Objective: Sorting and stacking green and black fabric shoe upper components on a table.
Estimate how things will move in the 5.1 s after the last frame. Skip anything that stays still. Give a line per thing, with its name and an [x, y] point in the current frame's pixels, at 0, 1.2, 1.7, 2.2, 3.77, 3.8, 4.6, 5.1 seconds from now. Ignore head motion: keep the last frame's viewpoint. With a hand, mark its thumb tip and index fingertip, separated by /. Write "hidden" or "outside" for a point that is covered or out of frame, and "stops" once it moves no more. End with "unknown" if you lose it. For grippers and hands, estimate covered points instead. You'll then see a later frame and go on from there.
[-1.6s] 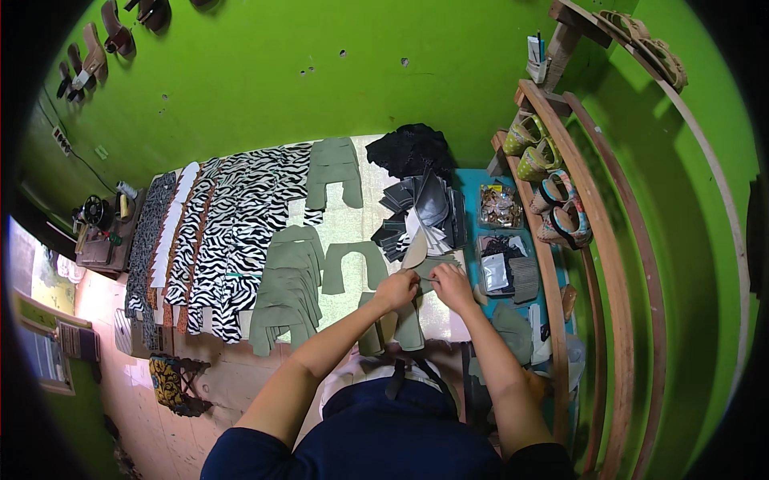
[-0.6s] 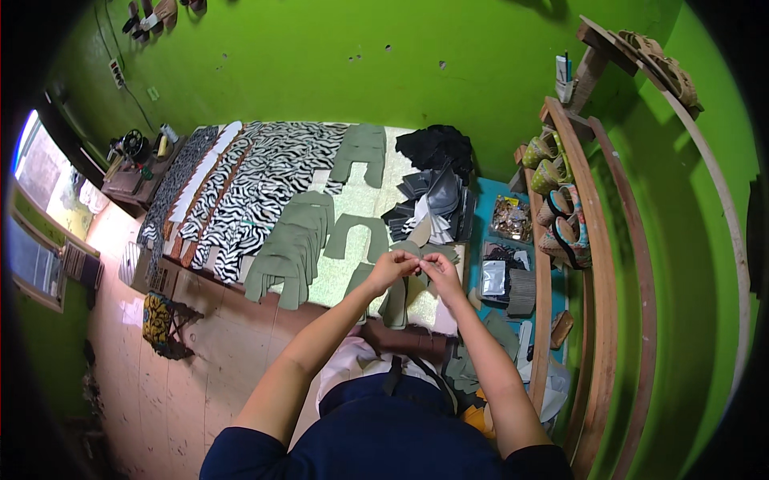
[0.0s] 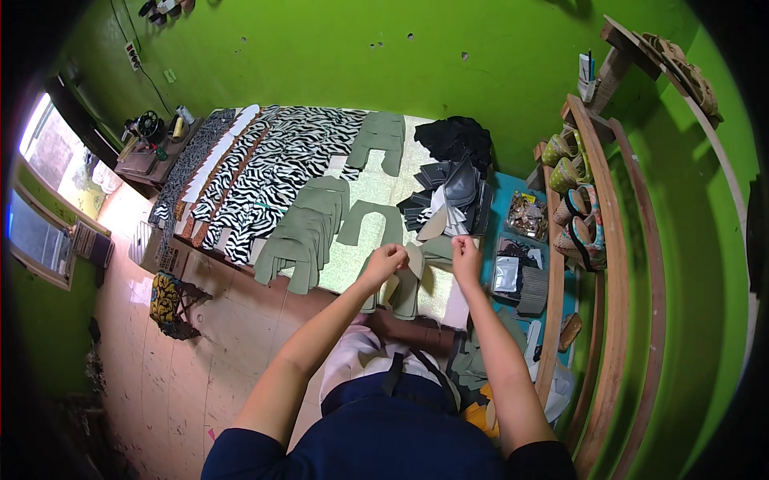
green U-shaped shoe upper: [373, 209] [373, 209] [373, 209] [376, 211] [377, 152] stops
green U-shaped shoe upper: [396, 282] [396, 282] [396, 282] [396, 282] [396, 282] [396, 282] [394, 266] [393, 264]
small green leaf-shaped fabric piece: [412, 260] [380, 205] [376, 211] [379, 214] [378, 148] stops
left hand: [406, 253]/[406, 257] [372, 213]/[363, 218] [367, 222]/[360, 223] [367, 226]/[361, 214] [374, 187]/[373, 168] [374, 190]/[374, 172] [382, 282]/[381, 263] [380, 280]/[372, 262]
right hand: [454, 239]/[455, 240] [390, 216]/[397, 213] [392, 222]/[396, 222] [394, 227]/[408, 212] [381, 180]/[387, 166] [384, 181]/[388, 168] [405, 281]/[406, 267] [413, 277]/[414, 270]

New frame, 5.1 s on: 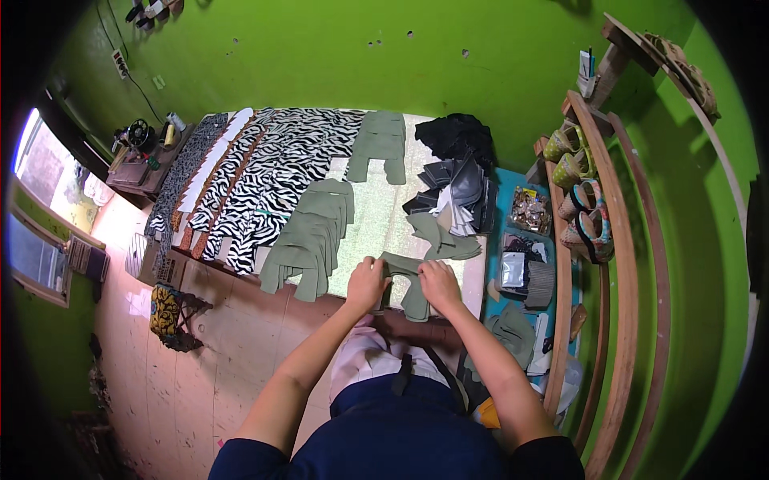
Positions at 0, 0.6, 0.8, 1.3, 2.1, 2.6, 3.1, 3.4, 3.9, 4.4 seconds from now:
green U-shaped shoe upper: [402, 265] [396, 231] [380, 209] [379, 209] [373, 205] stops
small green leaf-shaped fabric piece: hidden hidden hidden [427, 225] [408, 236] [413, 235] [396, 226] [388, 203] [379, 214] [379, 216]
left hand: [389, 281]/[380, 264] [382, 237]/[379, 233] [366, 212]/[360, 208] [397, 233]/[396, 223] [411, 231]/[408, 229] [415, 234]/[414, 235] [395, 220]/[395, 224] [381, 207]/[377, 201] [366, 223]/[360, 226] [368, 226]/[362, 228]
right hand: [422, 276]/[423, 269] [416, 234]/[416, 228] [400, 214]/[404, 208] [434, 239]/[442, 227] [417, 232]/[415, 232] [422, 232]/[425, 230] [421, 229]/[431, 210] [402, 213]/[405, 209] [395, 222]/[400, 223] [397, 223]/[401, 223]

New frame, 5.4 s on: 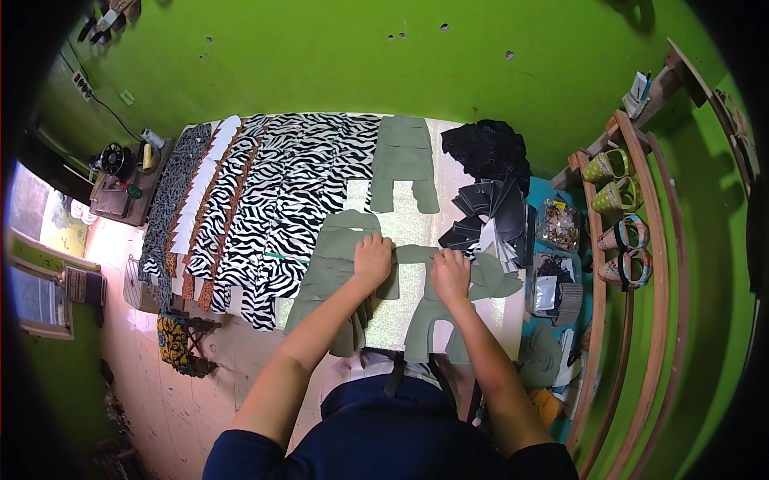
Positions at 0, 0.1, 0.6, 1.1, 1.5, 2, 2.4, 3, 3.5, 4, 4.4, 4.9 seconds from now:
green U-shaped shoe upper: [413, 257] [415, 257] [412, 246] [402, 186] stops
green U-shaped shoe upper: [437, 311] [437, 311] [437, 311] [437, 311] [437, 311] [437, 310] [442, 328] [423, 262] [419, 257] stops
small green leaf-shaped fabric piece: [413, 253] [415, 253] [412, 244] [402, 184] stops
small green leaf-shaped fabric piece: hidden hidden hidden hidden hidden hidden hidden hidden [478, 270] [471, 272] [469, 279] [445, 284]
left hand: [392, 261]/[385, 245] [392, 259]/[385, 248] [391, 251]/[381, 251] [381, 193]/[373, 194] [409, 260]/[408, 257] [426, 315]/[423, 309] [427, 332]/[424, 325] [403, 263]/[395, 256] [461, 281]/[460, 275] [479, 281]/[473, 275] [470, 283]/[468, 282] [440, 268]/[436, 271]
right hand: [435, 262]/[435, 259] [437, 263]/[435, 253] [431, 253]/[429, 245] [424, 198]/[427, 191] [426, 242]/[423, 235] [449, 307]/[446, 304] [447, 338]/[445, 323] [434, 266]/[431, 262] [493, 271]/[500, 263] [483, 282]/[479, 279] [484, 284]/[477, 282] [448, 295]/[458, 263]

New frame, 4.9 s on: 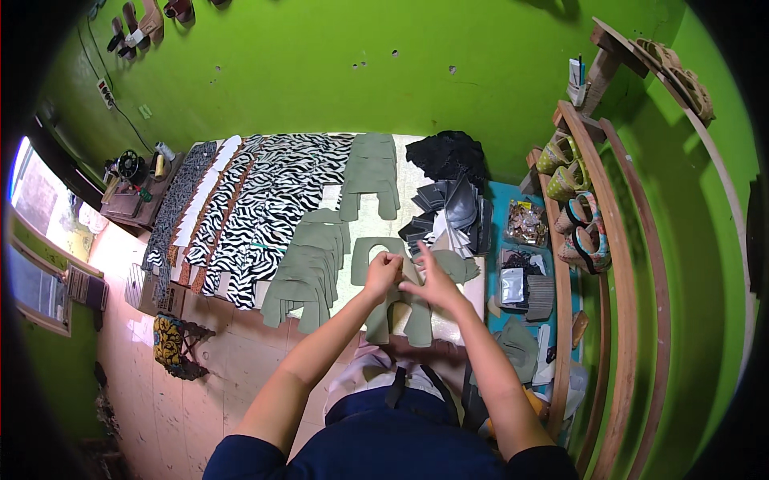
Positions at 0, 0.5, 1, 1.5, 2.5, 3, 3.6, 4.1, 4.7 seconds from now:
green U-shaped shoe upper: [379, 242] [379, 242] [379, 242] [381, 246] [375, 221] [371, 197] stops
small green leaf-shaped fabric piece: [407, 271] [385, 239] [382, 243] [383, 245] [376, 218] [371, 194] stops
left hand: [401, 255]/[399, 259] [377, 249]/[374, 250] [369, 253]/[364, 250] [370, 257]/[368, 246] [365, 226]/[358, 227] [357, 205]/[350, 206] [368, 223]/[368, 204] [379, 240]/[380, 225] [393, 305]/[390, 295]
right hand: [408, 277]/[417, 249] [399, 244]/[401, 239] [401, 254]/[406, 249] [400, 258]/[407, 245] [397, 231]/[406, 228] [390, 205]/[401, 201] [373, 219]/[377, 200] [384, 240]/[384, 231] [406, 305]/[404, 293]

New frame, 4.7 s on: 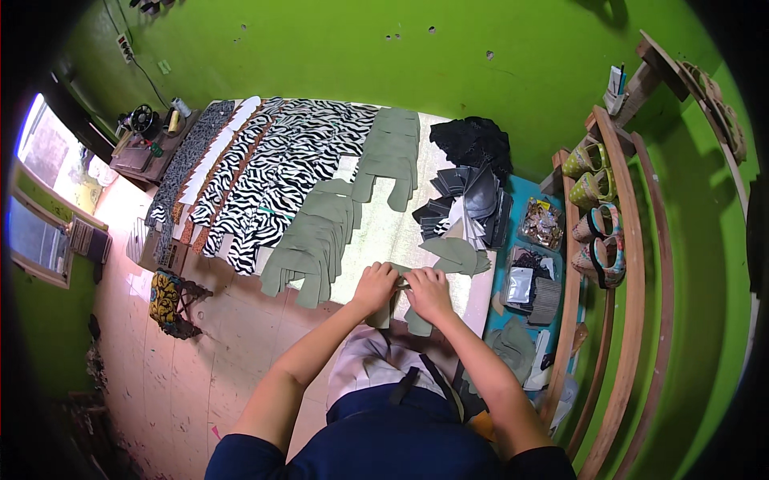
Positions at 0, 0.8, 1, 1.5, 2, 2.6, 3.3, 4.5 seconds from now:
green U-shaped shoe upper: [402, 276] [402, 275] [402, 271] [393, 216] [389, 221] stops
small green leaf-shaped fabric piece: [449, 251] [449, 251] [449, 251] [449, 251] [450, 245] [443, 242] [388, 223] [391, 225]
left hand: [396, 287]/[394, 277] [391, 290]/[391, 276] [394, 278]/[390, 274] [379, 214]/[377, 209] [439, 245]/[441, 237] [435, 245]/[432, 241] [379, 231]/[371, 237] [376, 247]/[380, 228]
right hand: [409, 288]/[409, 276] [416, 286]/[408, 277] [413, 265]/[410, 256] [408, 219]/[410, 210] [467, 252]/[474, 240] [448, 255]/[452, 244] [406, 226]/[410, 226] [398, 249]/[400, 237]

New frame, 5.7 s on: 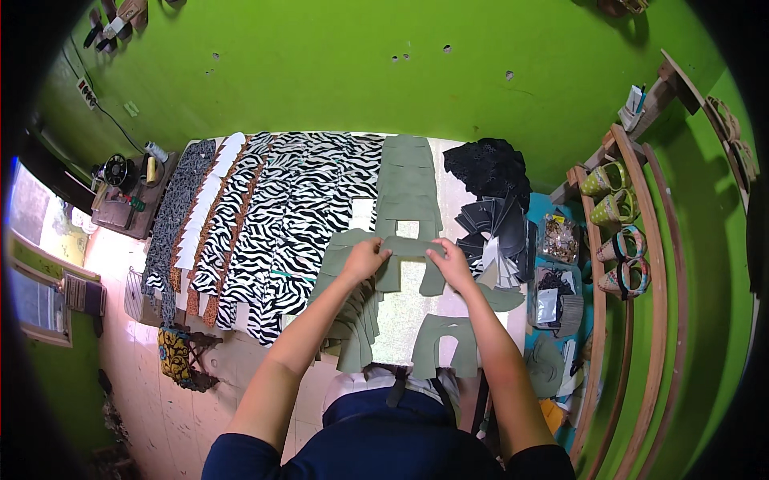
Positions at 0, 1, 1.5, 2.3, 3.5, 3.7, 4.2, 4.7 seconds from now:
green U-shaped shoe upper: [408, 251] [406, 228] stops
green U-shaped shoe upper: [447, 328] [439, 321] [444, 317] [416, 276] [414, 282] stops
small green leaf-shaped fabric piece: [408, 246] [406, 224] stops
left hand: [391, 252]/[383, 247] [428, 328]/[425, 315] [429, 335]/[425, 328] [400, 275]/[396, 270] [415, 278]/[404, 280] [400, 285]/[390, 287] [398, 287]/[386, 281] [400, 292]/[394, 285]
right hand: [425, 252]/[429, 244] [454, 322]/[453, 315] [459, 337]/[461, 317] [437, 276]/[438, 266] [437, 275]/[438, 268] [425, 280]/[428, 272] [423, 283]/[429, 275] [429, 285]/[436, 279]

